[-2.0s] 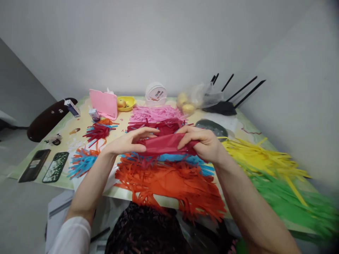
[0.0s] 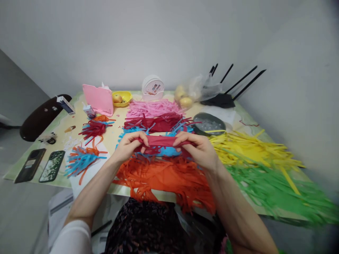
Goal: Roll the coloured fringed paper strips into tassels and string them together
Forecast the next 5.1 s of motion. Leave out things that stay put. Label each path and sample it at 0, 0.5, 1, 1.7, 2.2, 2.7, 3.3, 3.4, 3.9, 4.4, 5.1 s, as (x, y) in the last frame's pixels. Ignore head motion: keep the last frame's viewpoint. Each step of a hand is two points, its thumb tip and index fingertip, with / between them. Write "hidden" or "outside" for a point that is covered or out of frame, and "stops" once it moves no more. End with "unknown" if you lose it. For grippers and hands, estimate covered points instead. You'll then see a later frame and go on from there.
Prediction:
dark red fringed paper strip: (160, 141) (163, 143) (163, 144) (162, 145) (164, 148) (163, 144) (165, 154) (165, 157) (159, 154) (165, 145) (156, 146)
left hand: (146, 141)/(146, 146) (153, 145)/(152, 142) (149, 144)/(153, 146) (150, 148)/(153, 145) (157, 149)/(155, 152) (153, 145)/(157, 144) (157, 157)/(161, 158) (161, 161)/(163, 164) (151, 156)/(158, 155) (164, 142)/(167, 141) (152, 133)/(154, 139)
right hand: (178, 143)/(173, 147) (174, 143)/(172, 141) (177, 146)/(174, 147) (173, 147)/(170, 144) (173, 148)/(168, 144) (173, 145)/(170, 143) (179, 160)/(171, 167) (177, 164)/(169, 170) (160, 160)/(158, 163) (164, 142)/(163, 141) unknown

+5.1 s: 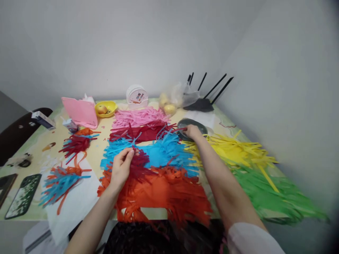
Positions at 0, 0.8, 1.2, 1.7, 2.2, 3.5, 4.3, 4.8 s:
dark red fringed paper strip: (138, 164) (138, 167) (134, 174) (135, 175) (137, 180) outside (55, 191) (55, 191)
left hand: (134, 150)/(137, 155) (137, 166)/(139, 166) (136, 171)/(137, 174) (136, 171)/(137, 175) (137, 170)/(137, 169) (25, 198)/(32, 193) (119, 144)/(120, 145) (138, 122)/(140, 122)

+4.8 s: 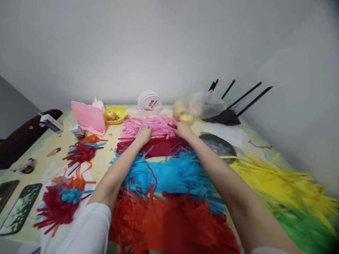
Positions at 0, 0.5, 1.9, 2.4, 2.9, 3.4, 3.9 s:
pink fringed paper strip: hidden hidden (111, 84) (136, 170) (150, 216) (155, 239) (165, 224)
left hand: (149, 132)/(152, 132) (149, 131)/(152, 130) (90, 76)/(92, 75) (133, 184)/(136, 184) (134, 203)/(132, 208) (120, 249)/(134, 230) (143, 219)/(130, 220)
right hand: (173, 128)/(174, 124) (158, 127)/(158, 129) (150, 137)/(152, 133) (149, 181)/(140, 172) (169, 212)/(163, 206) (186, 236)/(177, 245) outside/(163, 199)

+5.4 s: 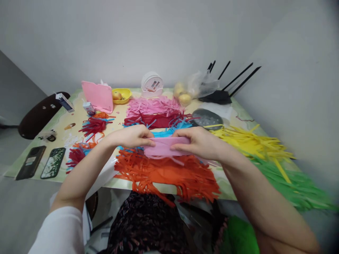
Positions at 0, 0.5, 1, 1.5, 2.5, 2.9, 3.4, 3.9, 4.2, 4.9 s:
pink fringed paper strip: (163, 147) (164, 146) (164, 144) (165, 146) (164, 143) (164, 142) (163, 143) (163, 142) (162, 143) (169, 152)
left hand: (157, 145)/(143, 147) (151, 142)/(155, 142) (149, 144)/(150, 148) (157, 149)/(155, 143) (156, 141)/(146, 141) (151, 141)/(154, 143) (152, 143)/(150, 142) (152, 142)/(155, 141) (152, 143)/(152, 146) (157, 150)/(160, 151)
right hand: (171, 146)/(178, 148) (177, 144)/(174, 143) (182, 145)/(178, 152) (177, 151)/(178, 155) (175, 143)/(174, 143) (177, 144)/(176, 143) (174, 143)/(170, 140) (174, 143)/(169, 141) (173, 144)/(170, 147) (173, 156)/(163, 149)

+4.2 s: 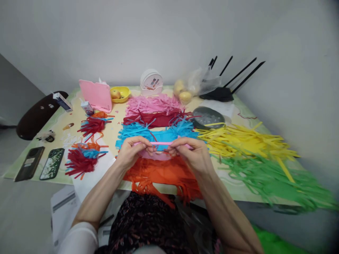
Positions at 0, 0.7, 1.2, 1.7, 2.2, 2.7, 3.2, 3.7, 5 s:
pink fringed paper strip: (161, 144) (168, 153) (164, 151) (170, 139) (157, 140) (156, 143) (156, 146) (150, 152) (158, 159)
small clear plastic fastener: hidden hidden hidden hidden hidden hidden (162, 141) (158, 149) (160, 144)
left hand: (150, 144)/(151, 147) (155, 151)/(159, 153) (155, 146)/(160, 145) (160, 130)/(162, 131) (150, 128)/(152, 134) (153, 131)/(156, 132) (159, 141)/(159, 142) (157, 149)/(158, 151) (157, 147)/(156, 147)
right hand: (173, 145)/(169, 148) (172, 158)/(162, 150) (161, 151)/(157, 151) (174, 130)/(171, 129) (198, 120)/(201, 120) (204, 112)/(205, 110) (162, 141)/(165, 141) (158, 147)/(161, 149) (161, 141)/(162, 145)

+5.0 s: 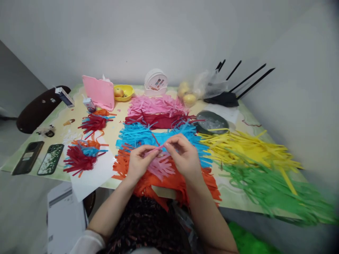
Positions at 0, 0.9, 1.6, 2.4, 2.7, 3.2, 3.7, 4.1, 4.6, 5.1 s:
pink fringed paper strip: (159, 162) (87, 130) (91, 128) stops
pink fringed paper strip: hidden hidden hidden (144, 117) (153, 137) (162, 135) (163, 137) (163, 142) (162, 147) (155, 147)
left hand: (159, 150)/(158, 150) (104, 122)/(106, 124) (130, 115)/(130, 116) (144, 123)/(144, 115) (156, 135)/(156, 124) (157, 133)/(161, 131) (149, 131)/(147, 130) (147, 137)/(153, 138) (152, 144)/(145, 147) (147, 145)/(143, 148)
right hand: (164, 144)/(165, 148) (172, 122)/(171, 124) (157, 99)/(158, 97) (148, 121)/(147, 119) (157, 130)/(154, 129) (164, 133)/(161, 129) (170, 131)/(169, 132) (180, 138)/(173, 139) (184, 145)/(182, 152) (162, 147)/(163, 149)

